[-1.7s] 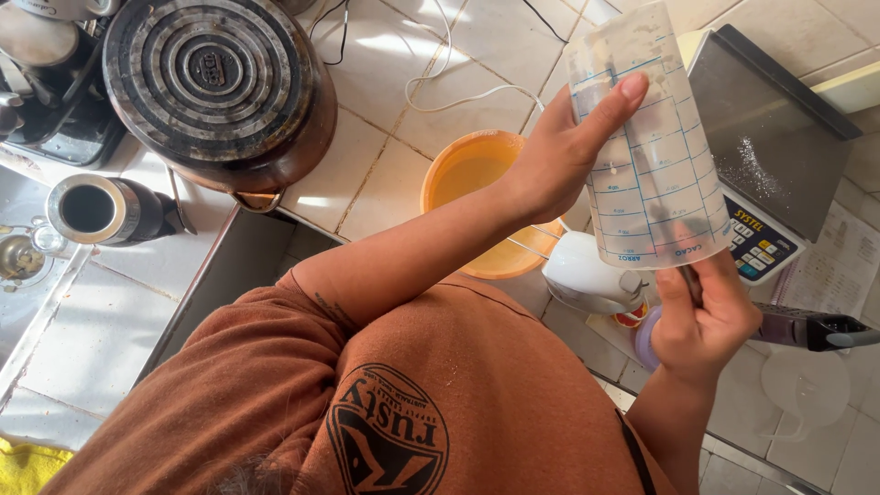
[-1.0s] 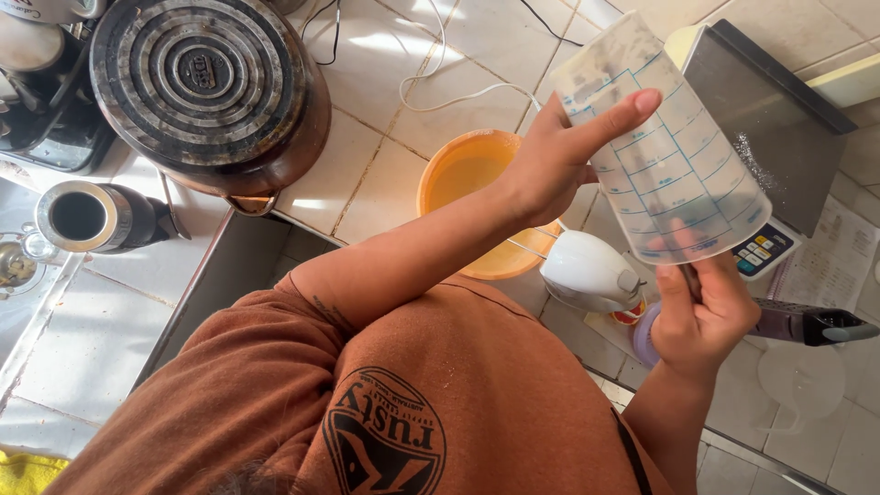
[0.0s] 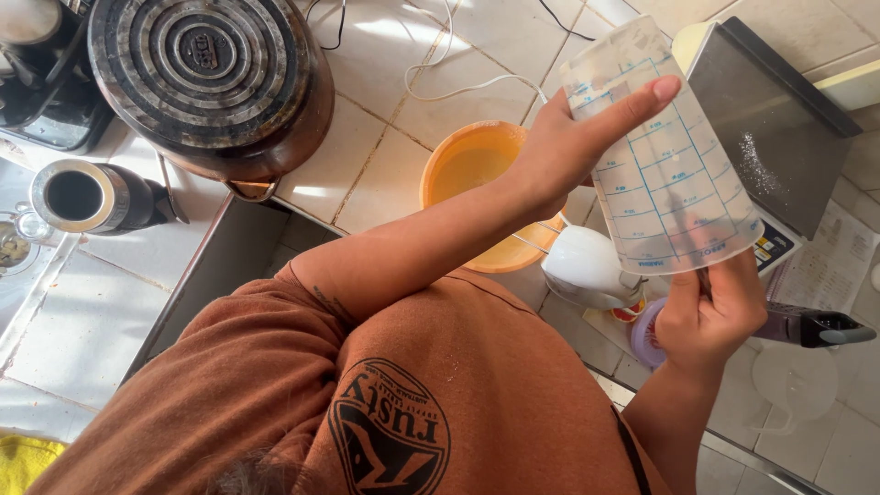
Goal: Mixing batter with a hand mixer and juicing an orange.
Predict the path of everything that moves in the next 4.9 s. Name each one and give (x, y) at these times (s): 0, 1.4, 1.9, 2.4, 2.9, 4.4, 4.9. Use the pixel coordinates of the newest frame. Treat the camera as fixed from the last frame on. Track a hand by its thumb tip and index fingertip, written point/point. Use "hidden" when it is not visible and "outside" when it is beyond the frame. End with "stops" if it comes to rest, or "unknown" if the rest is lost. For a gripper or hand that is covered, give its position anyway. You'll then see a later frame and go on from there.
clear plastic measuring cup: (660, 148) (578, 116) (571, 125) (565, 124) (551, 119) hidden hidden
table knife: (692, 247) (681, 152) (680, 159) (665, 161) (706, 169) (679, 182) (673, 180)
left hand: (675, 88)/(656, 88) (561, 1)/(613, 59) (561, 12)/(597, 84) (566, 18)/(594, 80) (553, 16)/(581, 76) unknown
right hand: (683, 246)/(694, 219) (683, 187)/(692, 173) (672, 198)/(683, 176) (661, 224)/(670, 173) (682, 215)/(710, 182) (667, 233)/(683, 197) (659, 238)/(678, 195)

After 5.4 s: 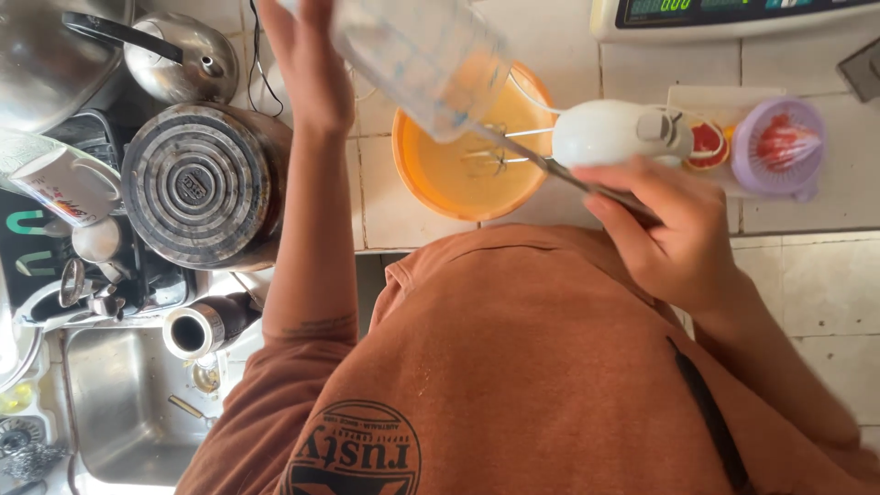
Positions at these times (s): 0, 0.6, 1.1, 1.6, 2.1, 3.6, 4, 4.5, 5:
clear plastic measuring cup: hidden (428, 84) (431, 74) (404, 67) (428, 31) (453, 89) (449, 89) (450, 93) (456, 87)
table knife: (547, 165) (589, 122) (550, 144) (609, 104) (544, 128) (476, 94) (485, 78) (493, 92) (498, 84)
right hand: (591, 197)/(584, 171) (630, 178)/(636, 152) (590, 187)/(590, 166) (641, 174)/(664, 148) (603, 175)/(601, 155) (516, 150)/(497, 103) (522, 144)/(504, 96) (529, 145)/(512, 102) (538, 142)/(516, 97)

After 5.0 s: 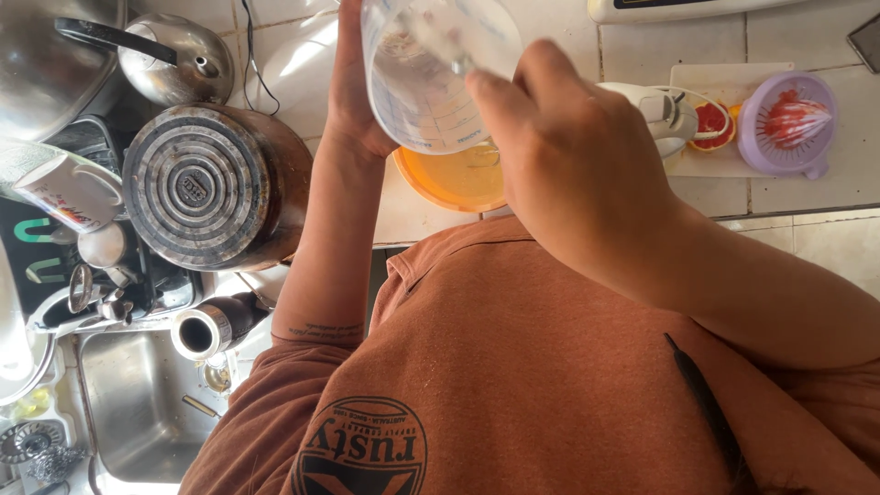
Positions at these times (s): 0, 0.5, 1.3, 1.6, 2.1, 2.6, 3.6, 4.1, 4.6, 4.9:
clear plastic measuring cup: (437, 69) (438, 69) (416, 77) (431, 59) (421, 56) (421, 44) outside outside outside outside
table knife: (457, 62) (454, 43) (417, 66) (539, 130) (618, 115) (556, 93) outside outside outside outside
left hand: outside/(434, 6) outside (338, 10)/(424, 15) (327, 11)/(385, 5) (451, 78)/(353, 3) (446, 80)/(357, 2) outside (829, 141)/(824, 188) (618, 173)/(618, 178) (499, 136)/(504, 139)
right hand: (507, 121)/(476, 74) (507, 102)/(473, 56) (468, 123)/(440, 82) (585, 150)/(563, 119) (665, 137)/(663, 114) (601, 151)/(601, 122) outside outside outside outside

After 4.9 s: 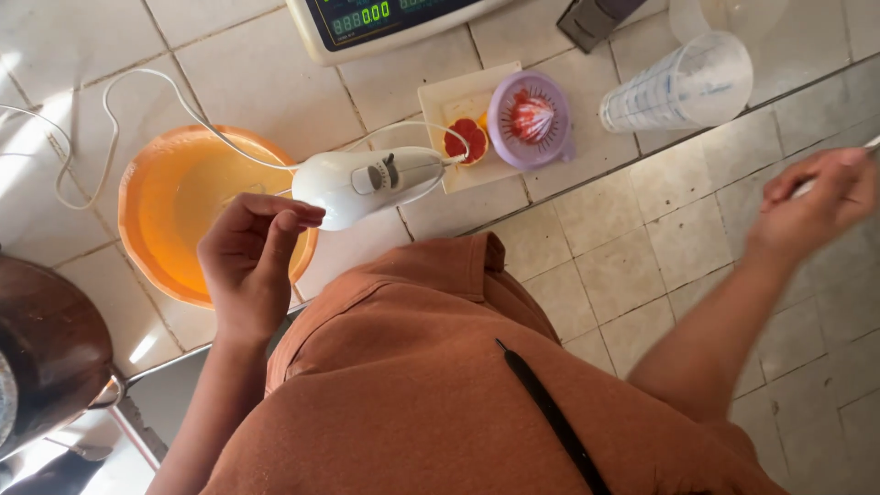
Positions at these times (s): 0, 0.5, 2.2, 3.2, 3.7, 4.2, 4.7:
table knife: (866, 147) (568, 132) hidden (498, 146) stops
white electric hand mixer: (364, 184) (364, 184) (84, 189) (184, 174) (165, 174) (54, 193) (91, 168)
left hand: (296, 215)/(304, 216) (341, 254)/(335, 242) unknown
right hand: (843, 155)/(803, 182) (587, 147)/(591, 151) (123, 227)/(123, 150) (207, 213)/(230, 142) (188, 212)/(211, 149) (117, 225)/(117, 148) (142, 168)/(142, 102)

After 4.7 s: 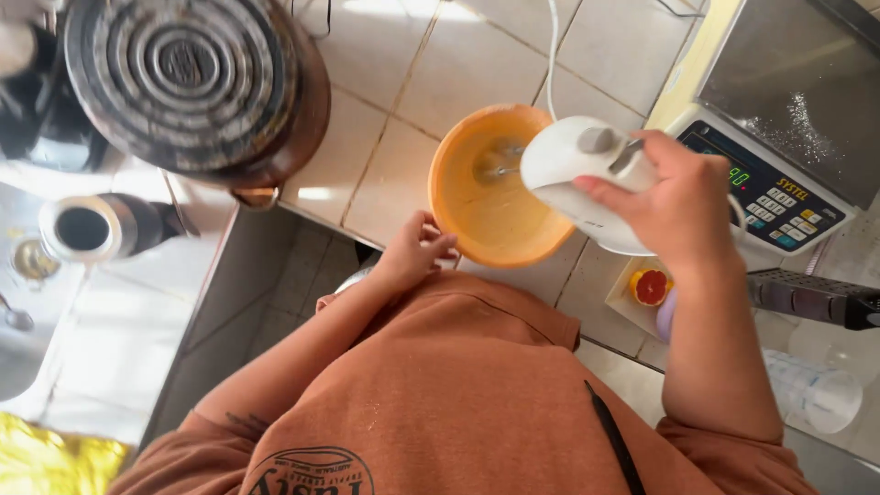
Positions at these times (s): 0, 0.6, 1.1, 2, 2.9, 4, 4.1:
white electric hand mixer: (588, 172) (599, 204) (604, 222) (579, 239) (572, 245) stops
orange mixing bowl: (506, 186) (478, 184) (468, 178) (473, 149) (477, 141) stops
left hand: (452, 238)/(442, 233) (425, 208)/(425, 207) (416, 188)/(419, 180) (402, 165)/(408, 151) stops
right hand: (579, 181)/(624, 143) (596, 210)/(631, 182) (596, 239)/(639, 222) (578, 267)/(608, 250) (573, 275)/(600, 254) (567, 275)/(606, 246) (571, 274)/(599, 253)

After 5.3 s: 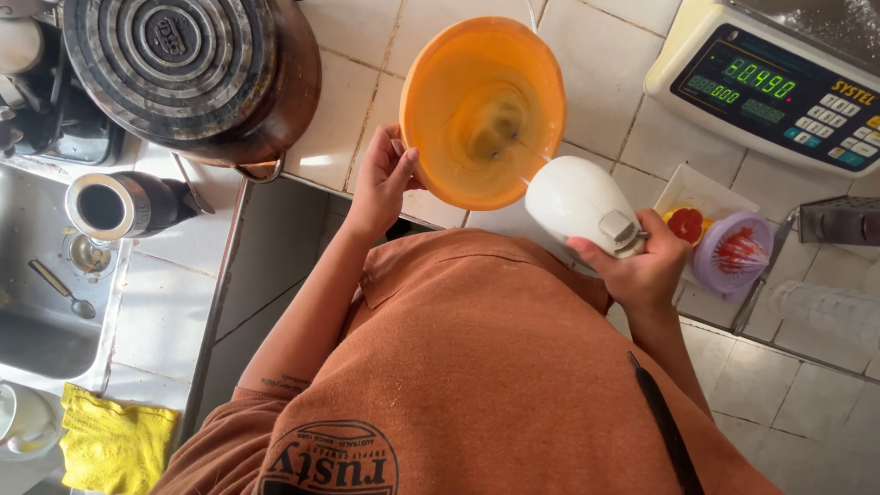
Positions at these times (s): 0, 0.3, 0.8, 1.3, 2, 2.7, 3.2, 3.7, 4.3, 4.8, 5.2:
white electric hand mixer: (584, 208) (594, 202) (564, 172) (543, 146) (543, 104) (561, 133) (576, 125) (584, 89) (545, 87) (506, 116) (515, 83)
orange mixing bowl: (483, 113) (486, 117) (484, 114) (476, 113) (487, 130) (491, 132) (490, 135) (487, 120) (491, 136) (485, 122) (487, 117)
left hand: (413, 149)/(417, 132) (413, 150)/(418, 135) (420, 146)/(423, 133) (401, 140)/(411, 130) (412, 148)/(424, 141) (412, 142)/(428, 143) (411, 137)/(423, 141) (407, 125)/(424, 135) (409, 137)/(424, 143) (402, 129)/(418, 135) (404, 124)/(420, 129)
right hand: (574, 243)/(615, 230) (581, 232)/(622, 218) (558, 210)/(592, 183) (537, 186)/(584, 129) (535, 148)/(587, 84) (557, 182)/(588, 101) (555, 157)/(608, 86) (565, 110)/(633, 52) (534, 124)/(587, 51) (512, 153)/(549, 88) (505, 119)/(551, 43)

